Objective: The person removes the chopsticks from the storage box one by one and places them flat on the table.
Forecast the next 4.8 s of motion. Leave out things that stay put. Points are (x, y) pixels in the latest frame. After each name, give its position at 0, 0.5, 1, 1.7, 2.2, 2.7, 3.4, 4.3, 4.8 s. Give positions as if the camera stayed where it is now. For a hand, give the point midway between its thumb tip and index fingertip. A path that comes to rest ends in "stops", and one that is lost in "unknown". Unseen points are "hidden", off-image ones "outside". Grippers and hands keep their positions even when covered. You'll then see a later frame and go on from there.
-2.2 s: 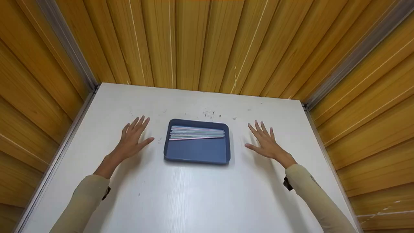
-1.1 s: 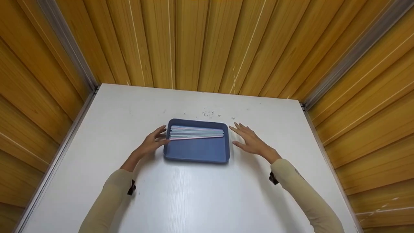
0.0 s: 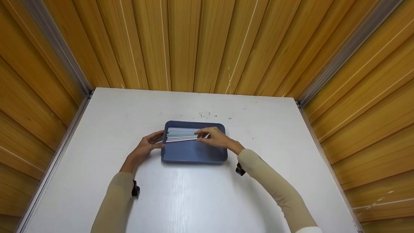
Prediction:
pink straw-like chopstick: (192, 139) (192, 139) (193, 139) (193, 139) (194, 141) (194, 143) (194, 137) (199, 133) (206, 129)
right hand: (200, 139) (193, 140) (186, 145) (186, 144) (187, 145) (187, 146) (188, 140) (196, 126) (206, 120)

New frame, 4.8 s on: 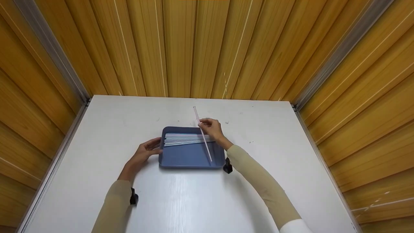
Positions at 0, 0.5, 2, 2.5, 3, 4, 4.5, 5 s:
pink straw-like chopstick: (202, 134) (212, 134) (230, 148) stops
right hand: (203, 125) (213, 124) (232, 141) (231, 141) (231, 141) (211, 131) (191, 137) (189, 143)

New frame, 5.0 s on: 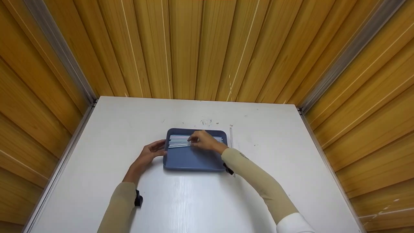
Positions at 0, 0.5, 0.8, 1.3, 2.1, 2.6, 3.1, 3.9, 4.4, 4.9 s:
light blue straw-like chopstick: (195, 145) (195, 146) (195, 146) (195, 148) (197, 141) (203, 138) (211, 136) (234, 138) (240, 145) (241, 150)
right hand: (193, 145) (191, 148) (190, 150) (191, 151) (194, 140) (201, 132) (210, 129) (235, 130) (242, 137) (242, 142)

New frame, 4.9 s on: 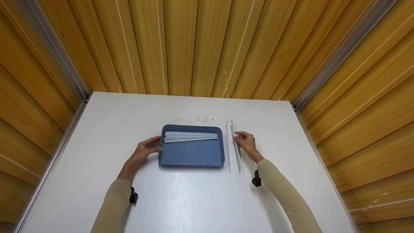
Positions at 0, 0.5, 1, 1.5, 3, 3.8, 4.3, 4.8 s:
right hand: (237, 138) (237, 140) (237, 141) (237, 141) (222, 127) (193, 139) (188, 143) (184, 146)

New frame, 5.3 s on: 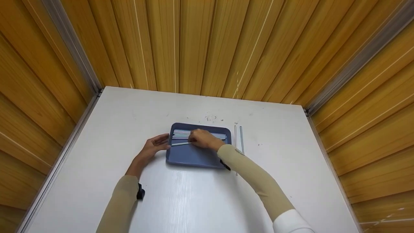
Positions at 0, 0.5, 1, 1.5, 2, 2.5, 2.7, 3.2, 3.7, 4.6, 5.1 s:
pale green straw-like chopstick: (198, 142) (199, 141) (200, 136) (208, 133) (226, 132) (244, 136) (250, 140) (252, 151) stops
right hand: (193, 145) (195, 143) (196, 134) (206, 126) (227, 122) (247, 127) (252, 131) (254, 143) (251, 144) (246, 126) (216, 124)

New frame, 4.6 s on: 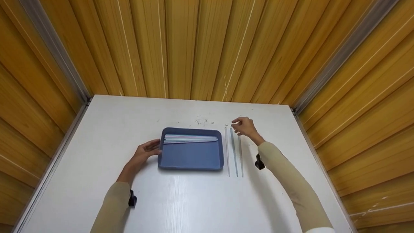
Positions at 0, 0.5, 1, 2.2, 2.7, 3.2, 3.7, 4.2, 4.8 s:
lavender straw-like chopstick: (190, 142) (190, 142) (190, 142) (192, 144) (192, 144) (192, 138) (194, 137) (197, 135) (206, 132)
right hand: (235, 127) (206, 127) (189, 138) (187, 146) (187, 146) (188, 139) (191, 133) (194, 128) (203, 124)

